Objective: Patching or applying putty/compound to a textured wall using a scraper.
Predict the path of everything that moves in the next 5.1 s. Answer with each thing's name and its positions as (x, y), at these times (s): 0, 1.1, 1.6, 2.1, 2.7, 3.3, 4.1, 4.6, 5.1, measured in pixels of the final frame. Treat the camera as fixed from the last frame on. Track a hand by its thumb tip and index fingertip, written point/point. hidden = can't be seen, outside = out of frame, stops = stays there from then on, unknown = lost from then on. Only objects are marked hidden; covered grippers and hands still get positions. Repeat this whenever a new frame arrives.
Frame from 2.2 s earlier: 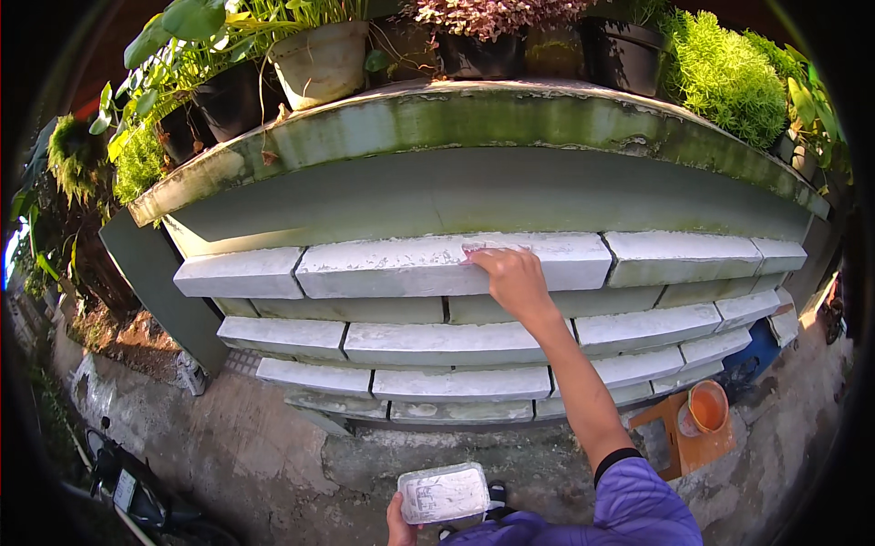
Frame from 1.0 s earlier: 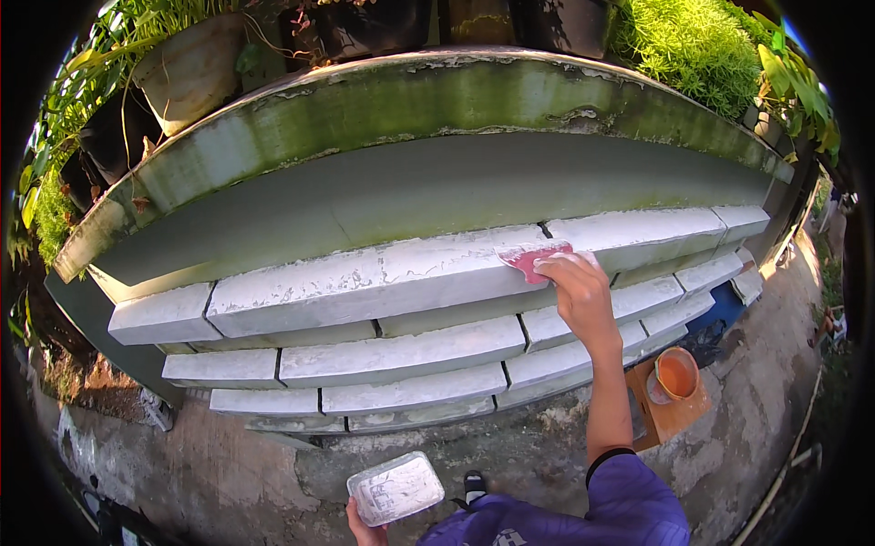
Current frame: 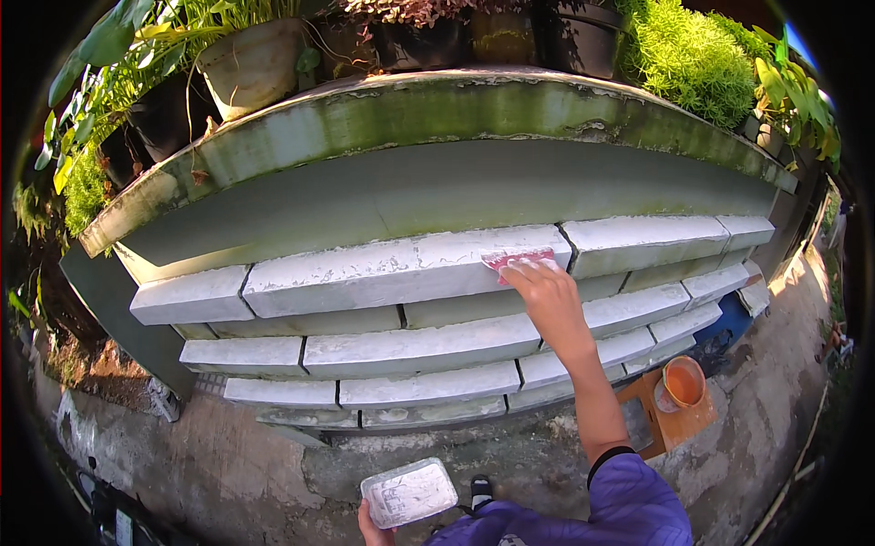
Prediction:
red plastic putty scraper: (517, 263) (461, 267) (432, 278) (427, 281) (448, 411) (453, 408) (450, 346) (418, 223) (403, 227)
clear plastic tub of white putty: (409, 493) (414, 495) (415, 495) (417, 495) (431, 434) (437, 424) (404, 446) (388, 453) (399, 444)
left hand: (362, 500)/(377, 490) (368, 503)/(383, 493) (366, 505)/(386, 501) (367, 505)/(387, 499) (386, 445)/(389, 432) (403, 436)/(400, 426) (360, 453)/(368, 443) (342, 452)/(353, 445) (352, 445)/(361, 438)
right hand: (522, 283)/(510, 270) (495, 278)/(466, 265) (444, 290)/(433, 281) (446, 301)/(424, 292) (467, 408)/(459, 397) (472, 402)/(468, 391) (475, 346)/(479, 326) (446, 229)/(442, 208) (436, 237)/(420, 222)

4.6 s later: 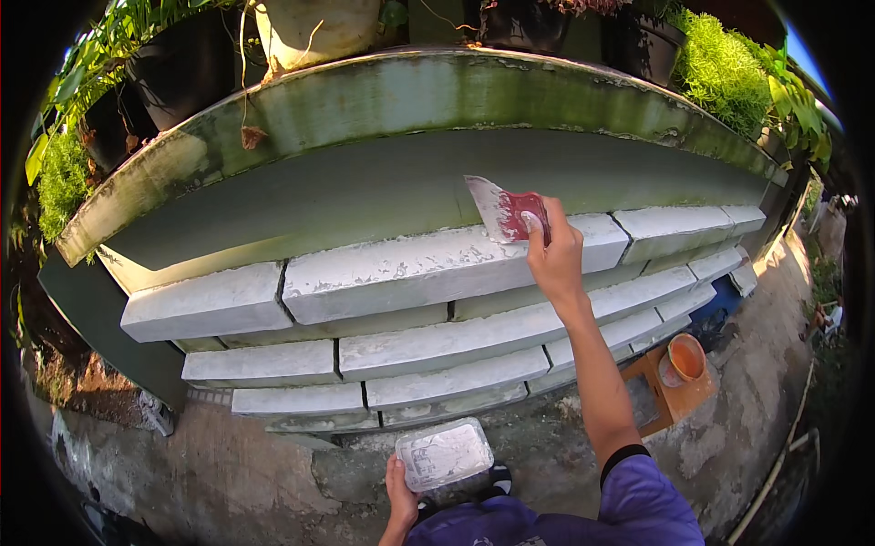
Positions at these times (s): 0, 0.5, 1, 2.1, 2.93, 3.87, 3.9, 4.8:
red plastic putty scraper: (506, 212) (486, 216) (514, 252) (521, 257) (555, 256) (504, 403) (502, 404) (545, 197)
clear plastic tub of white putty: (444, 455) (453, 443) (461, 442) (454, 453) (460, 456) (475, 420) stops
left hand: (396, 462)/(403, 452) (404, 452)/(409, 442) (411, 457)/(426, 451) (408, 467)/(419, 459) (414, 470)/(425, 461) (427, 429)/(428, 412) (426, 428)/(427, 412) (422, 434)/(426, 419)
right hand: (536, 220)/(534, 197) (520, 226)/(508, 211) (541, 269)/(525, 256) (549, 261)/(528, 254) (579, 266)/(560, 255) (527, 401)/(514, 388) (527, 400)/(515, 388) (570, 216)/(580, 194)

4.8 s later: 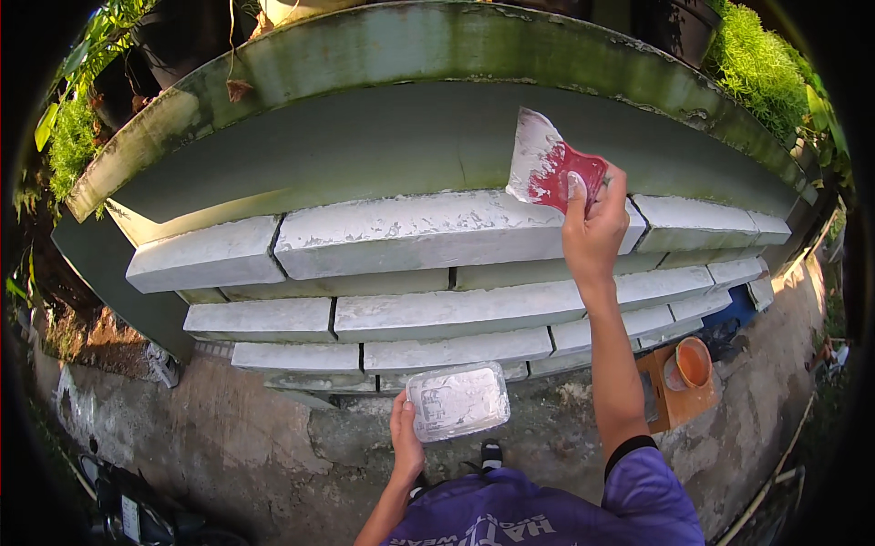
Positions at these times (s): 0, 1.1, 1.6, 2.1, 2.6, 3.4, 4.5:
red plastic putty scraper: (552, 167) (512, 193) (511, 195) (509, 215) (494, 218) (498, 227) (444, 249)
clear plastic tub of white putty: (458, 401) (443, 407) (444, 408) (443, 408) (445, 408) (445, 411) (441, 420)
left hand: (405, 405)/(412, 390) (390, 412)/(399, 400) (391, 413)/(398, 400) (392, 414)/(399, 401) (394, 414)/(400, 401) (394, 415)/(400, 403) (391, 423)/(397, 412)
right hand: (577, 190)/(591, 167) (548, 210)/(547, 192) (549, 209)/(544, 195) (542, 222)/(533, 211) (537, 231)/(525, 221) (524, 242)/(505, 233) (478, 262)/(464, 253)

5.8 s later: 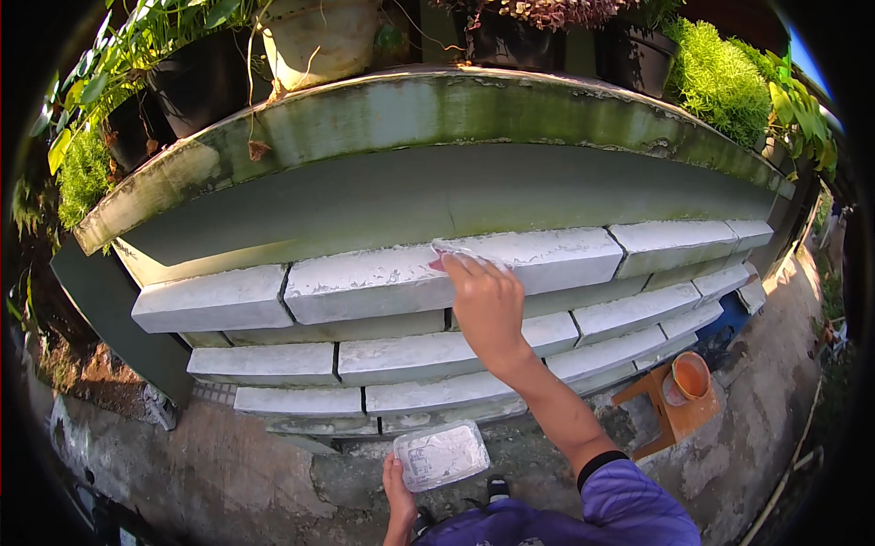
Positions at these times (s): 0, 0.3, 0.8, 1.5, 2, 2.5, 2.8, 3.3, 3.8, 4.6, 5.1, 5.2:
red plastic putty scraper: (447, 257) (462, 269) (482, 267) (476, 279) (493, 258) (436, 259) (405, 313) (394, 304) (397, 430) (480, 414) (498, 397) (500, 391)
clear plastic tub of white putty: (442, 455) (440, 454) (442, 455) (436, 456) (434, 458) (426, 460) (423, 463) (416, 469) (407, 465) (462, 423) (472, 420) (472, 419)
left hand: (393, 461)/(399, 450) (394, 461)/(400, 451) (394, 460)/(399, 451) (391, 462)/(398, 453) (388, 464)/(395, 455) (374, 470)/(392, 465) (373, 473)/(390, 469) (369, 480)/(383, 475) (365, 481)/(373, 470) (421, 429)/(422, 416) (439, 426)/(437, 413) (437, 430)/(435, 417)
right hand: (464, 277)/(450, 265) (478, 285)/(459, 275) (483, 288)/(474, 277) (483, 305)/(477, 287) (501, 288)/(493, 271) (457, 283)/(438, 270) (431, 321)/(409, 315) (404, 327)/(392, 316) (411, 426)/(397, 418) (498, 418)/(503, 417) (515, 397)/(520, 392) (521, 390)/(526, 384)

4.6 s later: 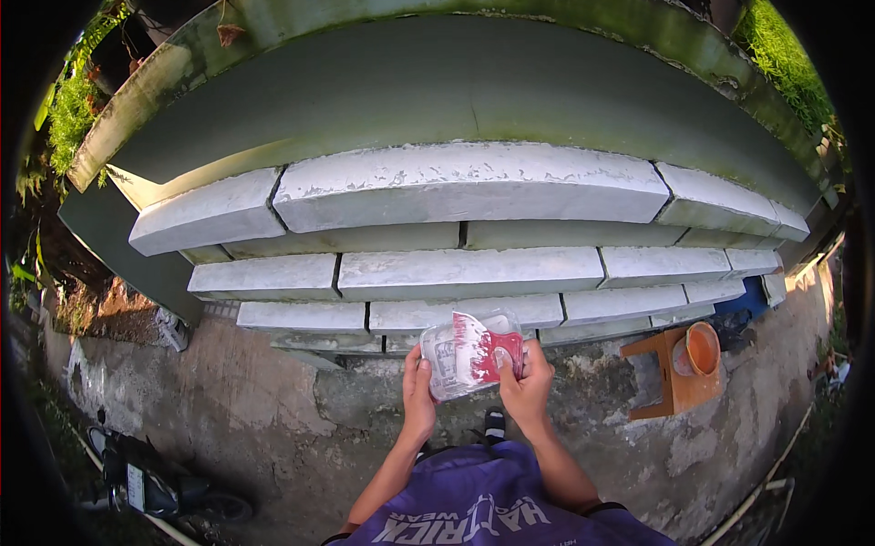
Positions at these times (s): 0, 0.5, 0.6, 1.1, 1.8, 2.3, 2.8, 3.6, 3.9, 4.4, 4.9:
red plastic putty scraper: (485, 349) (507, 333) (510, 327) (447, 139) (419, 155) (392, 208) (376, 209) (365, 188) (411, 155) (404, 190) (385, 193)
clear plastic tub of white putty: (465, 356) (476, 354) (476, 353) (468, 366) (409, 380) (403, 382) (400, 374) stops
left hand: (419, 359)/(422, 343) (439, 357)/(439, 342) (436, 361)/(436, 345) (419, 384)/(421, 369) (360, 383)/(369, 370) (353, 380)/(364, 368) (352, 373)/(363, 361) (348, 374)/(358, 364) stops
right hand: (504, 357)/(510, 356) (526, 335)/(533, 331) (534, 329)/(540, 323) (466, 165)/(488, 163) (448, 178)/(449, 163) (441, 230)/(401, 209) (423, 235)/(385, 210) (376, 219)/(370, 197) (442, 192)/(419, 161) (449, 219)/(412, 193) (425, 224)/(395, 200)

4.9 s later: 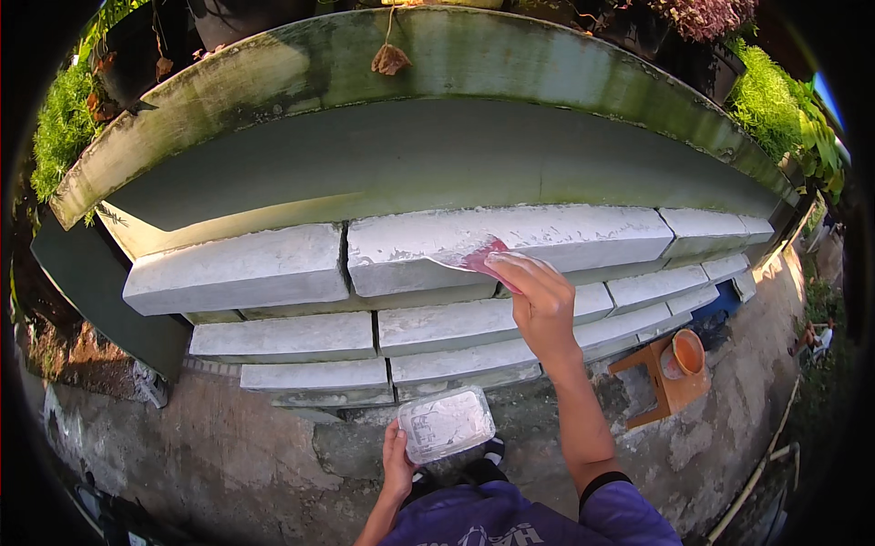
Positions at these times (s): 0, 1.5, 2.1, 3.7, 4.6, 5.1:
red plastic putty scraper: (476, 258) (447, 380) (465, 380) (419, 274) (357, 288) (407, 296)
clear plastic tub of white putty: (446, 425) (428, 390) (436, 390) (406, 402) (406, 413) (406, 413)
left hand: (398, 432)/(402, 418) (379, 401)/(380, 382) (396, 403)/(397, 384) (361, 425)/(361, 409) (363, 434)/(366, 418) (362, 434)/(364, 420)
right hand: (513, 286)/(493, 266) (477, 386)/(467, 366) (482, 377)/(485, 360) (455, 290)/(462, 288) (380, 315)/(378, 306) (428, 331)/(427, 318)

